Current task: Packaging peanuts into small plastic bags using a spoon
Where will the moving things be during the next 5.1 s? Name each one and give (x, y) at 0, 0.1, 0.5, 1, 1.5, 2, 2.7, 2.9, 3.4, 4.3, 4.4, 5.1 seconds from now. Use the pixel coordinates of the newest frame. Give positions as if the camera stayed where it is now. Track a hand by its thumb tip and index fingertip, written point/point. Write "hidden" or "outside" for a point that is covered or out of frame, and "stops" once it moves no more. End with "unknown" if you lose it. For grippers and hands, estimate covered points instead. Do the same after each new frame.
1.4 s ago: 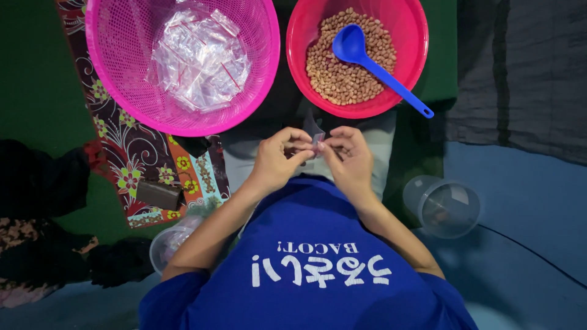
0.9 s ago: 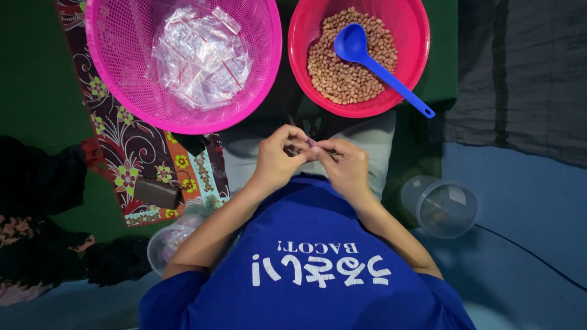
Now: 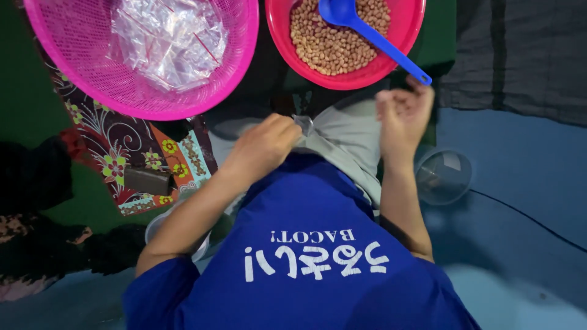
blue plastic spoon: (365, 30) (365, 32) (358, 27) (357, 43) (412, 23) (370, 30) (364, 38) (364, 33) stops
small clear plastic bag: (302, 126) (301, 123) (289, 132) (272, 92) (305, 11) (299, 19) (292, 11) (303, 9) (323, 92) outside outside hidden
left hand: (297, 138)/(293, 142) (296, 134)/(292, 137) (275, 147)/(279, 140) (272, 106)/(264, 99) (298, 25)/(291, 7) (296, 23)/outside outside/(273, 6) (299, 22)/(296, 25) (319, 102)/(320, 97) (179, 60)/(192, 31) (182, 63)/(195, 43) (193, 47)/(203, 21)
right hand: (369, 96)/(390, 83) (403, 79)/(425, 66) (378, 38)/(379, 21) (404, 64)/(395, 52) (468, 78)/(466, 53) (418, 86)/(411, 71) (420, 61)/(424, 49) (427, 71)/(461, 58) (321, 104)/(330, 96) outside outside (308, 104)/(320, 74)

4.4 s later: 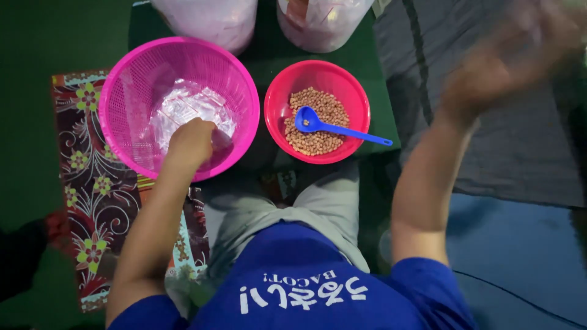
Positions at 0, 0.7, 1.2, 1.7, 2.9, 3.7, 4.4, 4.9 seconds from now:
blue plastic spoon: (334, 129) (334, 129) (334, 129) (334, 129) (334, 129) (334, 129) (325, 111) (328, 119)
small clear plastic bag: (218, 138) (222, 128) (282, 175) (288, 177) (290, 178) (291, 190) (276, 191) (273, 187)
left hand: (202, 146)/(214, 133) (219, 131)/(228, 116) (281, 184)/(279, 159) (282, 183)/(283, 165) (286, 186)/(284, 181) (282, 201)/(283, 204) (269, 207)/(274, 200) (265, 200)/(271, 192)
right hand: (522, 51)/(559, 43) (298, 170)/(306, 149) (293, 170)/(295, 166) (296, 169)/(310, 148) (290, 180)/(291, 177) (316, 189)/(320, 183) (363, 110)/(364, 114) (345, 134)/(340, 124)

